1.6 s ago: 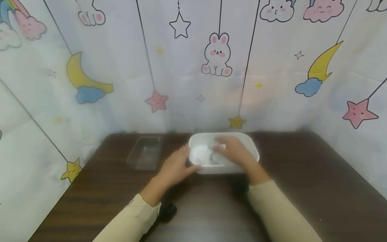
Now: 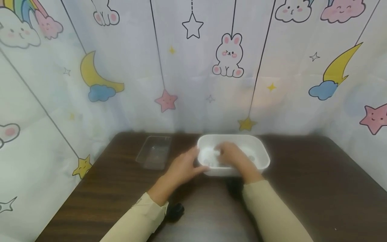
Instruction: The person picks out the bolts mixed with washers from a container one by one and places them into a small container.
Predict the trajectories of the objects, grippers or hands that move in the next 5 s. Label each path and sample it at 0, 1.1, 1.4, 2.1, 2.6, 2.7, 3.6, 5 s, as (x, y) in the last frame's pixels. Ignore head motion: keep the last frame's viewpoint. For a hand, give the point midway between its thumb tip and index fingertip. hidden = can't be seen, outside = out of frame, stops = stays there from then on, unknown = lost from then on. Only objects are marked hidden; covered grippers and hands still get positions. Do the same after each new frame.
small silver bolt: hidden (213, 145) (193, 140) (154, 156) (155, 153) (155, 152) (156, 147) (156, 147)
left hand: (206, 161) (150, 151) (144, 152) stops
right hand: (219, 155) (212, 147) (194, 141) (154, 157) (152, 161) (152, 162) (154, 160) (219, 134)

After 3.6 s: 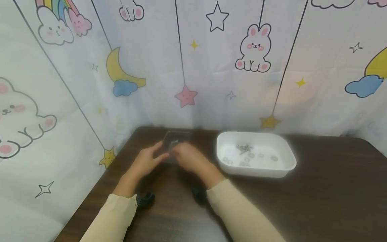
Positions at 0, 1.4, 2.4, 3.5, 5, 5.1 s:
small silver bolt: hidden hidden hidden (244, 146) (206, 137) (203, 138)
left hand: (166, 148) (236, 151) (228, 153) (228, 153) (189, 145) (182, 145)
right hand: (174, 155) (241, 132) (246, 157) (241, 149) (207, 136) (203, 137)

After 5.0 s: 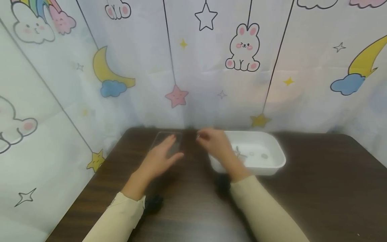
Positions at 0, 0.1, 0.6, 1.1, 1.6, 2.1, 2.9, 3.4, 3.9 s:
small silver bolt: (198, 137) (194, 138) (176, 145) (164, 149) hidden hidden hidden hidden (164, 145)
left hand: (180, 146) (173, 145) (154, 146) (156, 149) stops
right hand: (198, 136) (195, 137) (177, 146) (166, 152) (163, 154) stops

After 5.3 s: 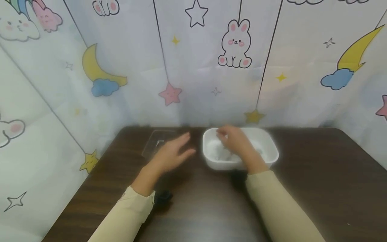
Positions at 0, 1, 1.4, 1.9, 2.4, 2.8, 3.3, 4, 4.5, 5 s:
small silver bolt: hidden hidden hidden hidden hidden (225, 146) (224, 143) (225, 140) (225, 136) (219, 135)
left hand: (193, 144) (211, 147) stops
right hand: (218, 133) (226, 147) (229, 153) (232, 154) (228, 152) (227, 149) (223, 146) (222, 142) (220, 138) (218, 136)

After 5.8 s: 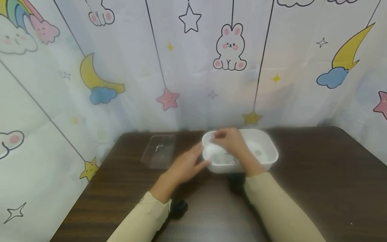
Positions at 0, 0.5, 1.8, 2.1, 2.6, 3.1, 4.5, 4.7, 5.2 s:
small silver bolt: (212, 139) (209, 137) (191, 141) (181, 143) (161, 151) (158, 155) hidden hidden (165, 148)
left hand: (210, 151) (207, 150) (149, 154) stops
right hand: (213, 137) (210, 136) (190, 143) (180, 144) (163, 153) (158, 158) (159, 161) (159, 160) (172, 148)

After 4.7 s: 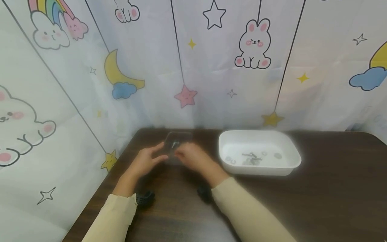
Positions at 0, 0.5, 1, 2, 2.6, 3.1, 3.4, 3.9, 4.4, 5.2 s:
small silver bolt: hidden hidden hidden hidden hidden hidden (248, 151) (246, 144) (243, 145) (240, 142)
left hand: (167, 150) (167, 150) (167, 150) (200, 149) (227, 153) stops
right hand: (176, 156) (190, 145) (216, 140) (248, 149) (249, 154) (250, 157) (249, 157) (247, 147) (245, 147) (243, 143)

